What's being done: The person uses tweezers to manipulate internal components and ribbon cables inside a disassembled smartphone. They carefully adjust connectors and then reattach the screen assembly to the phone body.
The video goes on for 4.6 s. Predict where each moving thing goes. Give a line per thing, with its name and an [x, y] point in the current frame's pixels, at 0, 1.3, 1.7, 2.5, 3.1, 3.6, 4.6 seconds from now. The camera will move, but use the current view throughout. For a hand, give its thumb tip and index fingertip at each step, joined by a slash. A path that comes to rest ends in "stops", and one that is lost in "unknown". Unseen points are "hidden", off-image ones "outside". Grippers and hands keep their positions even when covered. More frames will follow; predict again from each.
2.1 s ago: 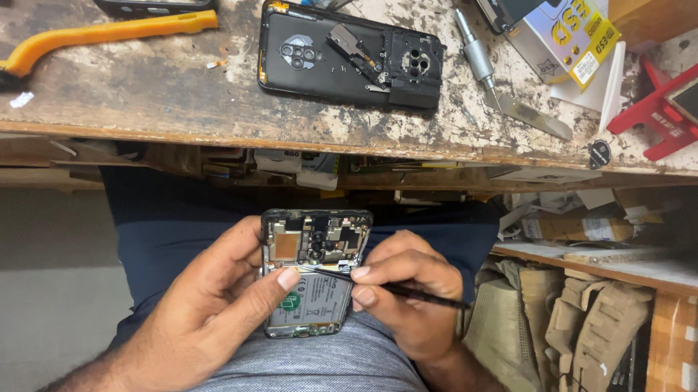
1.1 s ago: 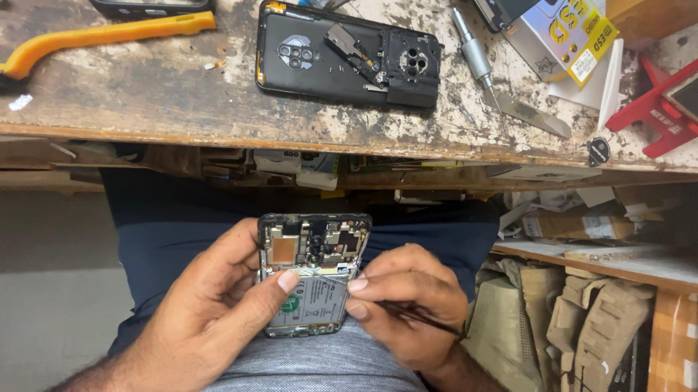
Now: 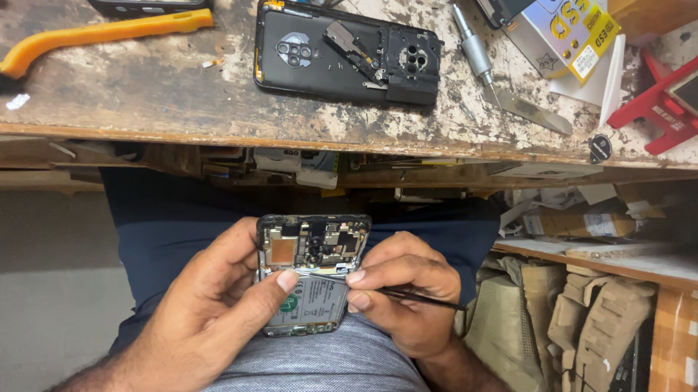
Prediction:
black tweezers: [384, 291] [393, 299] [391, 292] [383, 278] [396, 275] [388, 290] [388, 293]
left hand: [286, 286]/[306, 246] [291, 293]/[310, 249] [291, 290]/[309, 250] [290, 275]/[306, 230] [292, 255]/[315, 208] [289, 265]/[316, 211] [298, 275]/[330, 237]
right hand: [350, 295]/[358, 281] [357, 298]/[367, 283] [354, 292]/[363, 281] [353, 283]/[361, 268] [360, 269]/[377, 253] [344, 285]/[360, 272] [349, 297]/[357, 286]

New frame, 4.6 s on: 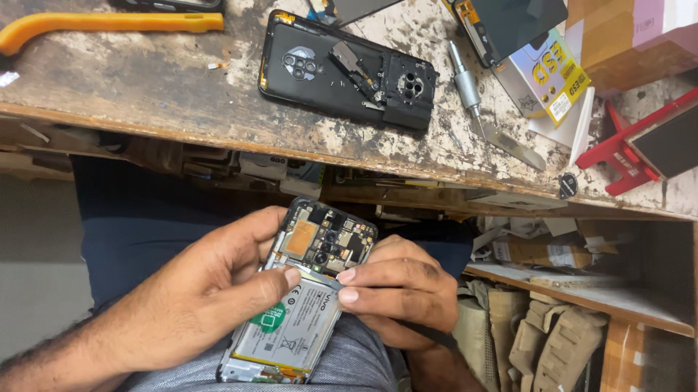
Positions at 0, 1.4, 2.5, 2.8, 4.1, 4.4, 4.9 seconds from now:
opened smartphone with exposed battery and circuit board: [299, 296] [283, 305] [285, 306] [284, 304] [285, 298] [286, 301] [248, 326]
black tweezers: [377, 304] [386, 311] [379, 300] [382, 296] [380, 305] [377, 317] [409, 289]
left hand: [290, 281]/[322, 245] [283, 297]/[338, 239] [298, 291]/[329, 254] [303, 291]/[330, 255] [280, 273]/[332, 241] [284, 279]/[336, 241] [269, 291]/[333, 237]
right hand: [338, 306]/[348, 295] [334, 298]/[355, 288] [332, 295]/[351, 284] [331, 293]/[352, 277] [342, 296]/[361, 282] [337, 300]/[357, 294] [392, 309]/[398, 276]

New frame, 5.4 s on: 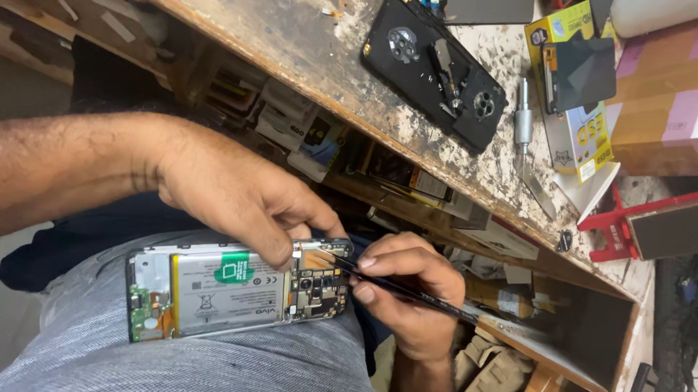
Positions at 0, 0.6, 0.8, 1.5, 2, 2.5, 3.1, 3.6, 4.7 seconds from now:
opened smartphone with exposed battery and circuit board: [242, 289] [243, 290] [241, 292] [233, 294] [231, 297] [240, 289] [247, 262] [252, 261] [282, 254]
black tweezers: [397, 289] [392, 275] [396, 275] [374, 252] [369, 227] [407, 271] [371, 289] [371, 289] [365, 281]
left hand: [280, 269]/[338, 268] [295, 272]/[330, 258] [297, 265]/[326, 254] [295, 273]/[326, 257] [283, 275]/[291, 288] [300, 254]/[324, 251] [287, 207]/[316, 210] [292, 208]/[323, 204] [300, 192]/[326, 187]
right hand: [357, 284]/[370, 267] [360, 278]/[379, 261] [352, 276]/[372, 261] [347, 261]/[359, 251] [338, 244]/[350, 236] [394, 279]/[412, 264] [334, 262]/[362, 259] [333, 257]/[358, 255] [330, 246]/[357, 250]

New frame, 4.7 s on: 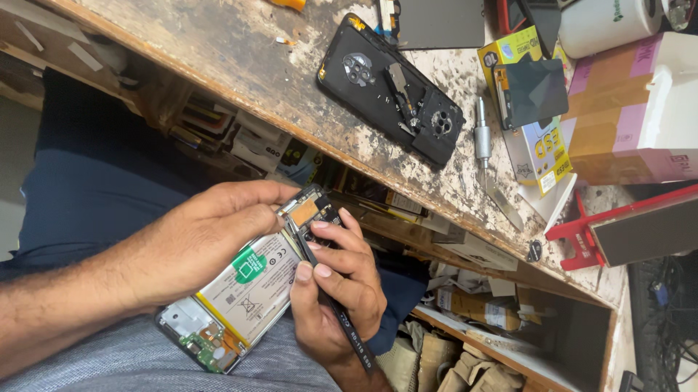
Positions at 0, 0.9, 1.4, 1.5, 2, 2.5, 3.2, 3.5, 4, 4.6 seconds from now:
opened smartphone with exposed battery and circuit board: [255, 277] [251, 275] [253, 264] [249, 262] [223, 318] [224, 312] [219, 319] stops
black tweezers: [332, 298] [336, 282] [393, 254] [402, 254] [365, 290] [359, 286] [350, 276] [343, 262] [347, 258] [339, 253]
left hand: [270, 216]/[298, 209] [274, 217]/[310, 214] [279, 210]/[311, 203] [281, 210]/[314, 206] [277, 277]/[302, 278] [270, 289]/[297, 292] [267, 298]/[291, 311] [271, 306]/[274, 320] [266, 300]/[275, 309] [267, 306]/[272, 313]
right hand: [299, 266]/[322, 269] [306, 259]/[331, 261] [373, 251]/[386, 240] [375, 256]/[385, 234] [341, 291]/[349, 280] [326, 287]/[347, 273] [324, 286]/[341, 268] [318, 275]/[339, 258] [320, 271]/[341, 254] [318, 272]/[333, 252]

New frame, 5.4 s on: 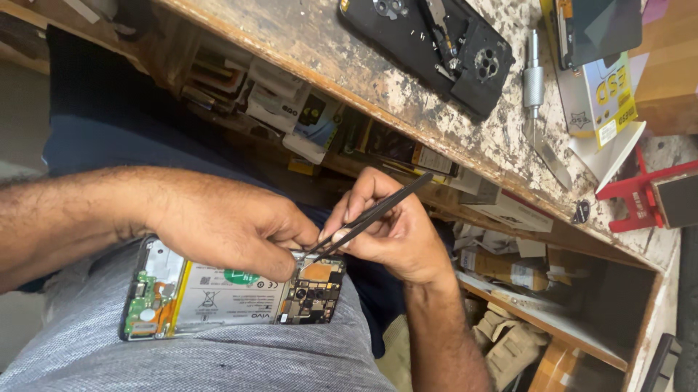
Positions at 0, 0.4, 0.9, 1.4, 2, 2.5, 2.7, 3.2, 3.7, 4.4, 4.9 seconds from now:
opened smartphone with exposed battery and circuit board: [233, 291] [234, 293] [236, 289] [235, 287] [257, 247] [267, 245] [267, 246] [269, 248] [277, 245] [287, 247] [289, 250]
black tweezers: [364, 218] [364, 219] [388, 244] [397, 255] [405, 277] [376, 280] [373, 284] [360, 283] [372, 279] [374, 289] [370, 292]
left hand: [288, 278]/[286, 283] [288, 281]/[280, 286] [293, 281]/[318, 282] [287, 272]/[317, 285] [296, 211]/[344, 200] [291, 208]/[344, 185] [291, 206]/[339, 181] [290, 207]/[338, 184] [296, 208]/[342, 182] [302, 207]/[328, 206] [299, 221]/[338, 207]
right hand: [340, 240]/[357, 215] [341, 241]/[358, 218] [362, 261]/[373, 249] [385, 264]/[377, 248] [368, 259]/[386, 252] [346, 264]/[369, 257] [341, 262]/[365, 256] [328, 263]/[351, 262] [341, 259]/[365, 258] [343, 270]/[377, 273] [340, 275]/[374, 278]

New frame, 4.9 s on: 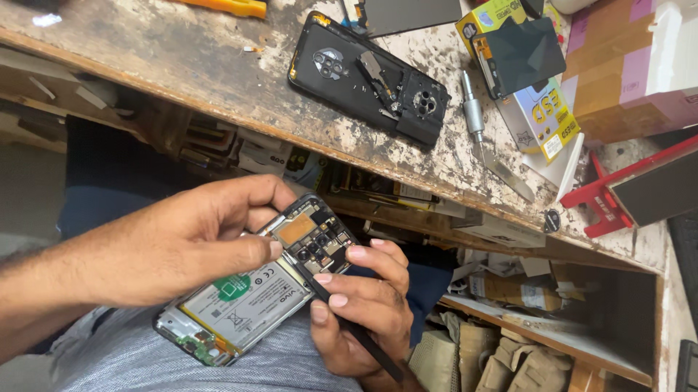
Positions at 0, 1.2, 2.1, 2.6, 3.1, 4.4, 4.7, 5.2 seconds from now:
opened smartphone with exposed battery and circuit board: [263, 281] [271, 275] [269, 269] [285, 253] [301, 254] [306, 259] [306, 258] [301, 249]
black tweezers: [341, 314] [328, 317] [322, 317] [331, 319] [355, 320] [363, 307] [363, 302] [359, 281]
left hand: [270, 255]/[305, 239] [277, 254]/[307, 238] [270, 251]/[300, 235] [265, 241]/[290, 208] [268, 253]/[285, 207] [266, 258]/[283, 214] [265, 258]/[284, 208] [273, 240]/[294, 187]
right hand: [315, 301]/[342, 299] [309, 309]/[333, 313] [301, 312]/[327, 317] [309, 321]/[343, 323] [319, 295]/[364, 302] [339, 295]/[372, 297] [341, 294]/[372, 292] [339, 274]/[368, 268]

